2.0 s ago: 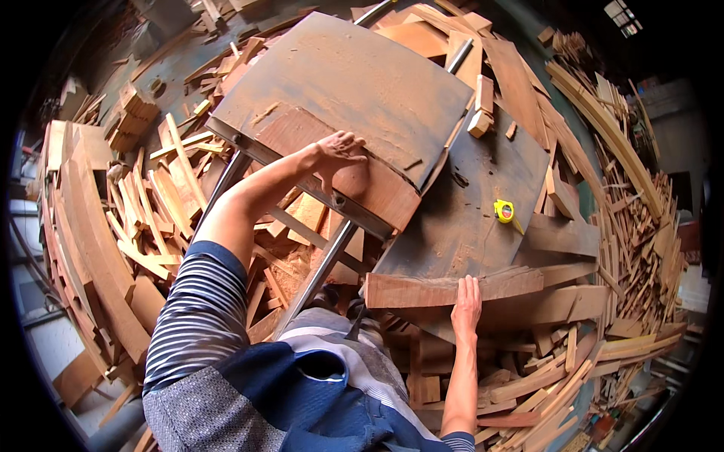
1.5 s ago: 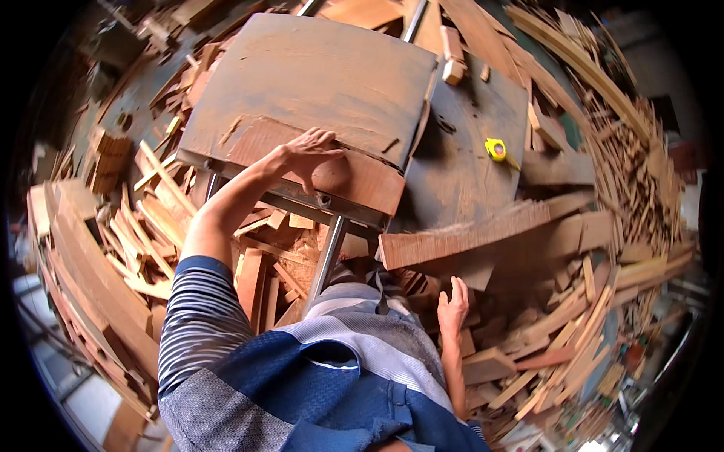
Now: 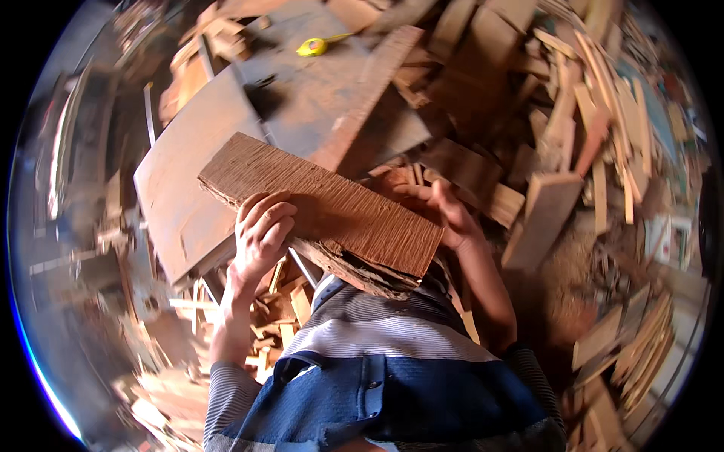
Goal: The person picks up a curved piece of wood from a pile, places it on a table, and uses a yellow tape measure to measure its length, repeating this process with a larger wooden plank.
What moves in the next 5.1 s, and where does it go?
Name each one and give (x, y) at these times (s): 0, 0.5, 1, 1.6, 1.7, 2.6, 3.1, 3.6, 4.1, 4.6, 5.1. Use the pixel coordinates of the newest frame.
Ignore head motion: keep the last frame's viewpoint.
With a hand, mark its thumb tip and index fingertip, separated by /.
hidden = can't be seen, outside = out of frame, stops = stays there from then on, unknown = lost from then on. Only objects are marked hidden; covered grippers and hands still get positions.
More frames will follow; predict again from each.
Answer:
short wide wood slab with bark edge: (322, 212) (469, 229) (461, 270) (464, 305) (470, 306) outside hidden hidden hidden hidden hidden
long cracked reddish plank: (368, 96) (368, 96) (368, 96) (368, 96) (368, 96) (368, 96) (368, 96) (368, 96) (355, 112) (311, 136) (294, 181)
left hand: (289, 224)/(288, 221) (450, 215)/(470, 215) (444, 248)/(467, 245) (380, 254)/(391, 243) (380, 254)/(391, 243) (416, 256)/(428, 249) (393, 245)/(395, 232) (346, 215)/(335, 198) (352, 169)/(337, 146) (288, 206)/(297, 190) (267, 237)/(286, 247)
right hand: (441, 179)/(397, 190) (485, 269)/(470, 250) (476, 294)/(460, 286) (465, 315)/(465, 309) (468, 319)/(470, 313) outside (461, 263)/(463, 258) (448, 218)/(449, 209) (421, 231)/(427, 224) (394, 148)/(396, 147) (376, 114)/(379, 113)

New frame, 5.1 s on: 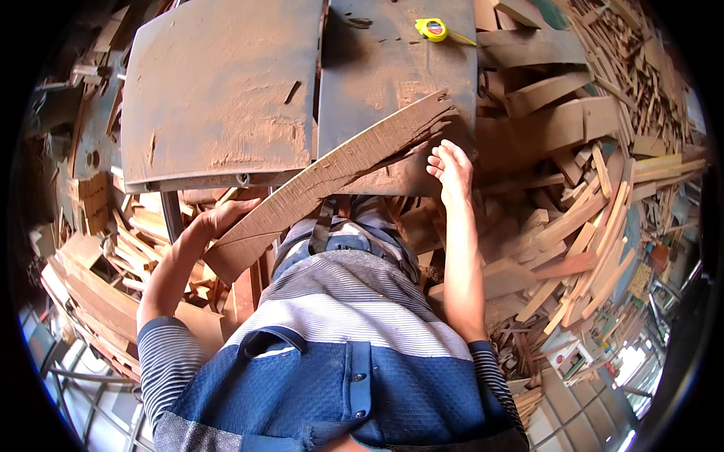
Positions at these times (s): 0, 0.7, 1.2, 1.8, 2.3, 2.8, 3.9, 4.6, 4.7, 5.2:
long cracked reddish plank: (330, 177) (308, 184) (295, 194) (266, 213) (270, 213) (267, 213) (301, 194) (314, 183) (322, 177) (305, 147)
left hand: (259, 198)/(273, 216) (264, 191)/(278, 206) (268, 191)/(284, 206) (252, 210)/(278, 198) (256, 214)/(279, 201) (254, 216)/(273, 199) (250, 205)/(272, 215) (251, 219)/(254, 202) (247, 211)/(250, 188) (221, 166)/(231, 136)
right hand: (442, 147)/(442, 141) (426, 164)/(427, 158) (398, 171)/(397, 169) (396, 166)/(381, 164) (402, 171)/(389, 168) (403, 174)/(392, 170) (392, 183)/(386, 183) (403, 184)/(397, 184) (404, 189)/(398, 188) (411, 203)/(406, 201)

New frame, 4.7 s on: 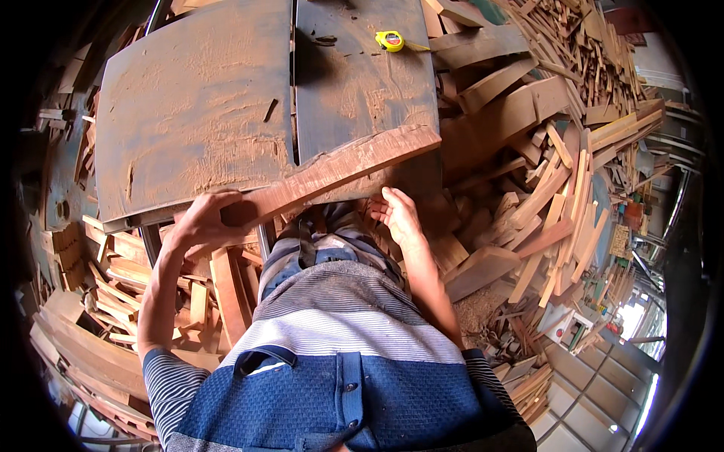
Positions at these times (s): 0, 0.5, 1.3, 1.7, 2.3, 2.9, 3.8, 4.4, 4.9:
long cracked reddish plank: (319, 177) (290, 158) (273, 158) (275, 165) (278, 165) (285, 172) (271, 158) (273, 147) (274, 149)
left hand: (240, 229)/(239, 207) (204, 191)/(211, 160) (269, 236)/(261, 218) (240, 210)/(242, 204) (219, 157)/(229, 152) (225, 159)/(230, 158) (239, 157)/(244, 152) (249, 136)/(251, 143) (258, 132)/(247, 145)
right hand: (385, 188)/(378, 190) (392, 202)/(386, 202) (385, 157)/(390, 120) (394, 172)/(393, 136) (424, 177)/(399, 192) (421, 188)/(392, 203) (424, 188)/(394, 205) (427, 187)/(401, 203) (416, 197)/(396, 216)

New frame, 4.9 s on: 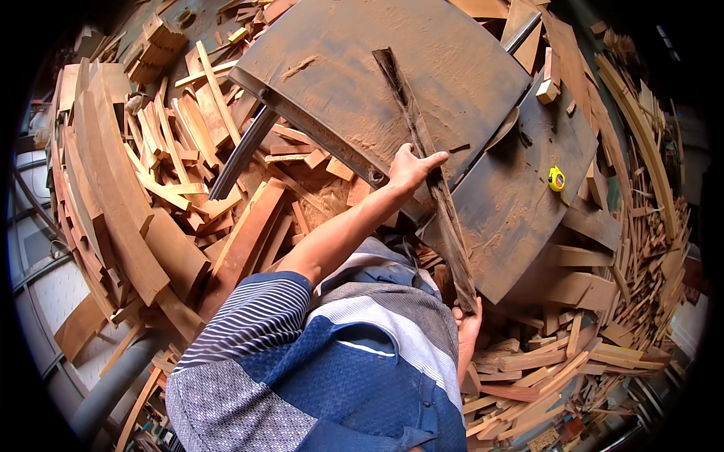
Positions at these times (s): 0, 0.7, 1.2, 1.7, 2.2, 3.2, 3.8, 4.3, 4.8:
long cracked reddish plank: (434, 175) (430, 178) (430, 184) (422, 181) (422, 177) (418, 179) (415, 188) (412, 188) (414, 177)
left hand: (444, 156)/(419, 151) (436, 155)/(421, 154) (418, 155)/(417, 160) (394, 137)/(417, 144) (384, 139)/(419, 144) (382, 144)/(417, 146) (380, 146)/(411, 158) (371, 181)/(372, 181) (363, 203)/(357, 188)
right hand: (483, 297)/(460, 297) (483, 298)/(460, 294) (490, 301)/(471, 294) (479, 309)/(475, 295) (478, 313)/(483, 295) (480, 306)/(481, 291) (477, 304)/(486, 292) (485, 298)/(503, 282) (492, 270)/(511, 248)

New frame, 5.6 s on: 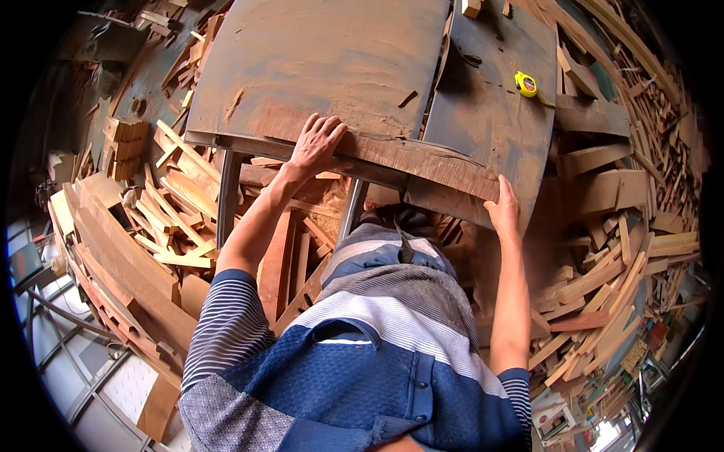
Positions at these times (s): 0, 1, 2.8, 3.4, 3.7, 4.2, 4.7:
long cracked reddish plank: (382, 153) (366, 150) (360, 162) (368, 159) (369, 163) (367, 151) (367, 151)
yellow tape measure: (526, 84) (526, 84) (526, 84) (526, 84) (526, 87) (487, 198) (415, 204)
left hand: (348, 163)/(345, 124) (339, 157)/(334, 126) (338, 170)/(339, 139) (321, 156)/(329, 134) (313, 154)/(326, 134) (422, 190)/(420, 193) (401, 198)/(404, 202)
right hand: (488, 202)/(502, 174) (480, 200)/(489, 169) (490, 213)/(499, 182) (526, 125)/(536, 107) (522, 103)/(530, 78) (491, 211)/(481, 193) (418, 222)/(414, 197)

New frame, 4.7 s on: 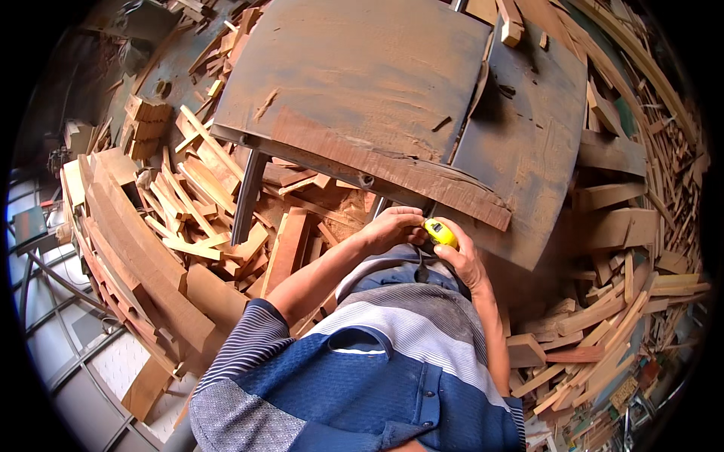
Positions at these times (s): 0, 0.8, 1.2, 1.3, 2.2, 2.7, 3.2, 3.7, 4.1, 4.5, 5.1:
long cracked reddish plank: (394, 167) (394, 167) (394, 167) (394, 167) (400, 169) (399, 170) (415, 128) (423, 99) (423, 94) (425, 90) (431, 67)
yellow tape measure: (440, 233) (511, 230) (504, 224) (503, 225) (525, 240) (543, 205) stops
sliding metal saw table: (356, 79) (356, 79) (356, 79) (356, 79) (356, 79) (362, 75) (376, 48) (382, 30) (380, 28) (382, 25) (384, 9)
left hand: (424, 223)/(426, 226) (272, 118)/(265, 128) (279, 120)/(270, 131) (278, 119)/(269, 131) (364, 186)/(368, 143) (373, 181)/(377, 144) (392, 137)/(396, 103) (405, 110)/(408, 76) (407, 105)/(410, 72) (409, 100)/(413, 68) (416, 81)/(418, 50)
right hand: (439, 249)/(437, 223) (500, 235)/(511, 213) (493, 229)/(504, 206) (492, 230)/(503, 205) (513, 231)/(525, 223) (528, 207)/(548, 196) (504, 189)/(520, 160) (516, 162)/(529, 135) (518, 157)/(530, 130) (519, 153)/(531, 126) (519, 150)/(535, 128)

